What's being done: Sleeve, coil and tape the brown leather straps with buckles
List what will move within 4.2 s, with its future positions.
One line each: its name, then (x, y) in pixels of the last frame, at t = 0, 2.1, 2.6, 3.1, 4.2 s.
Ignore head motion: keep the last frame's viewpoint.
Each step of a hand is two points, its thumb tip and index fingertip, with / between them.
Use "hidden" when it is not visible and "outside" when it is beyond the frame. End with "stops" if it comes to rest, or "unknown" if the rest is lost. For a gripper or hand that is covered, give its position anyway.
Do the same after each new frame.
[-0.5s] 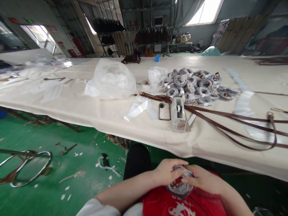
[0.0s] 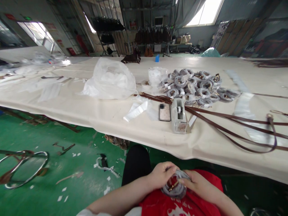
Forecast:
white paper strip: (192, 121) (192, 121) (207, 164) (187, 177) (180, 169)
right hand: (178, 179)/(182, 184) (192, 135)/(185, 131) (243, 160)/(241, 157) unknown

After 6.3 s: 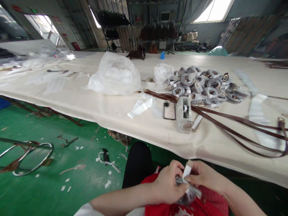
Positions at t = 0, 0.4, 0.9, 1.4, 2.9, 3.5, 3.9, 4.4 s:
coiled brown strap in plastic sleeve: (188, 191) (183, 188) (174, 186) (174, 186) (175, 154) (176, 161) (176, 160) (175, 158)
white paper strip: (187, 171) (183, 178) (181, 179) (179, 179) (171, 154) (175, 155) (177, 155) (175, 149)
piece of clear tape: hidden hidden hidden hidden (188, 127) (186, 152) (180, 159) (178, 155)
left hand: (185, 188)/(182, 171) (184, 185)/(183, 181) (180, 171)/(183, 171) (181, 170)/(181, 172) (172, 150)/(173, 146) (176, 149)/(175, 147) (178, 148)/(176, 145) (181, 154)/(177, 146)
right hand: (185, 181)/(189, 182) (186, 175)/(186, 181) (187, 185)/(176, 170) (186, 183)/(176, 171) (190, 129)/(189, 136) (189, 154)/(190, 163) (181, 161)/(184, 173) (178, 157)/(181, 168)

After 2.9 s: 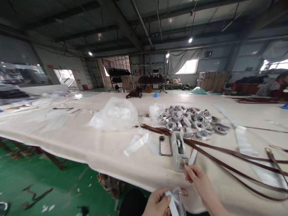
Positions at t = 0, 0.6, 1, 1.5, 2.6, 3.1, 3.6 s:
coiled brown strap in plastic sleeve: (177, 203) (178, 213) (179, 212) (177, 208) outside outside outside
white paper strip: (172, 203) (177, 203) (179, 203) (176, 195) (182, 214) (183, 215) outside
piece of clear tape: (185, 164) (187, 198) (182, 210) (179, 203) outside hidden hidden
left hand: (172, 195)/(174, 192) (176, 194)/(176, 192) (177, 192)/(177, 189) (182, 201)/(177, 190) outside/(186, 204) outside/(181, 198) outside
right hand: (186, 166)/(187, 175) (190, 201)/(194, 215) (183, 212)/outside (180, 206)/outside outside/(183, 206) outside/(190, 206) outside

